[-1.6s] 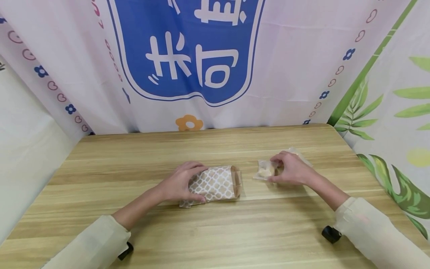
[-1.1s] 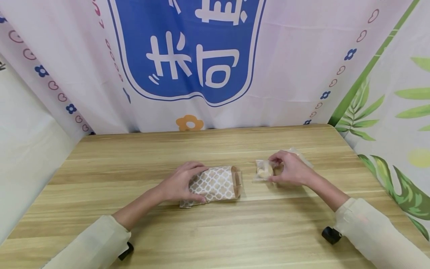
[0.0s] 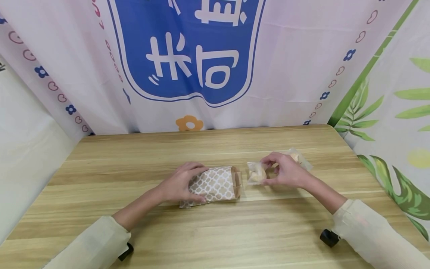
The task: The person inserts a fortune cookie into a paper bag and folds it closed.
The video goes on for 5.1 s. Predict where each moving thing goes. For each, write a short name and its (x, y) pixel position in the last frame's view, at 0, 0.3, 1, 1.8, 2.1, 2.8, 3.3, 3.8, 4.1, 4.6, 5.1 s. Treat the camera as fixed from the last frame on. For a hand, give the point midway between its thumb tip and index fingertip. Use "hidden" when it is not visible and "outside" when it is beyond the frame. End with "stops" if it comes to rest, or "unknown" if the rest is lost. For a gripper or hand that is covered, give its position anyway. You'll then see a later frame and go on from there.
wrapped fortune cookie: (257, 173) (253, 175) (248, 177) (243, 180) (240, 180) (236, 181) (236, 181) (235, 181) hidden hidden hidden
right hand: (255, 173) (252, 175) (246, 176) (242, 178) (237, 179) (229, 181) stops

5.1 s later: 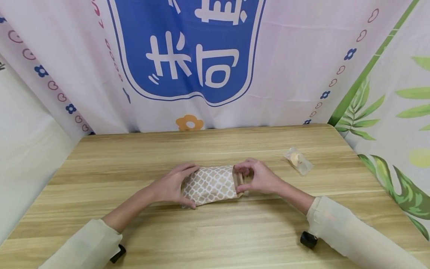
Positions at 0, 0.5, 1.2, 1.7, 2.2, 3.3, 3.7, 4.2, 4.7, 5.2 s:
wrapped fortune cookie: (297, 161) (297, 161) (297, 161) (297, 161) (297, 161) (297, 161) (297, 161) (297, 161) (292, 160) (288, 162)
right hand: (229, 180) (228, 178) (234, 175) (242, 171) (252, 166) (268, 156) (277, 153) (284, 155) (283, 155) (281, 157)

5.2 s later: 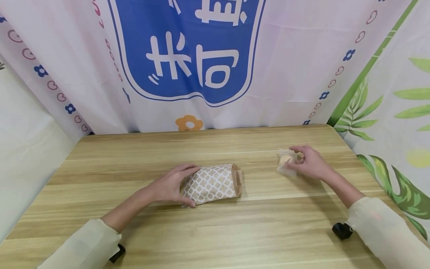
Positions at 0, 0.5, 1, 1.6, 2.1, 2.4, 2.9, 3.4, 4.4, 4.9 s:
wrapped fortune cookie: (288, 161) (287, 162) (286, 161) (286, 162) (285, 162) (284, 163) (283, 164) (282, 163) (271, 166) (266, 169)
right hand: (281, 157) (284, 164) (283, 164) (284, 165) (283, 165) (282, 166) (281, 166) (281, 167) (270, 168) (264, 170)

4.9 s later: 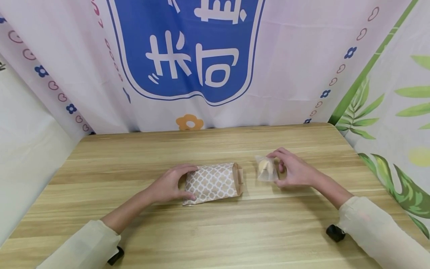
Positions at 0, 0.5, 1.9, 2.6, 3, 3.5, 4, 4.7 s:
wrapped fortune cookie: (266, 168) (261, 170) (247, 177) (245, 177) (240, 178) stops
right hand: (265, 169) (261, 170) (247, 177) (244, 176) (238, 176) (233, 180) (231, 179) (233, 175)

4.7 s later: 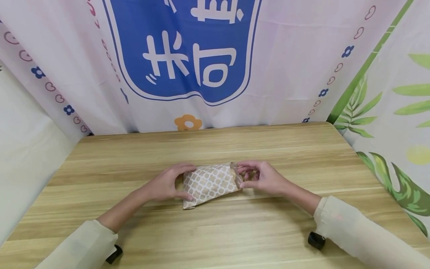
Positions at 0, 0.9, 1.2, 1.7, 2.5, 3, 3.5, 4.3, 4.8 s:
right hand: (232, 175) (230, 175) (230, 176) (229, 176) (227, 176) (226, 177) (232, 172) (240, 168) (235, 167)

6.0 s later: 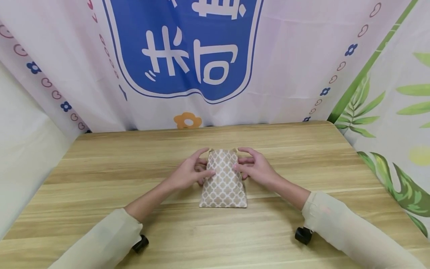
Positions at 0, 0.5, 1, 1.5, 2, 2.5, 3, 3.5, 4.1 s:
patterned paper bag: (223, 179) (225, 178) (226, 173) (226, 163) (226, 159) (226, 160) (226, 162) (226, 164) (228, 169)
left hand: (206, 160) (208, 158) (211, 152) (212, 149) (212, 153) (211, 156) (211, 161) (214, 152) (216, 151)
right hand: (230, 157) (230, 155) (231, 151) (232, 145) (231, 149) (231, 154) (230, 159) (228, 149) (229, 146)

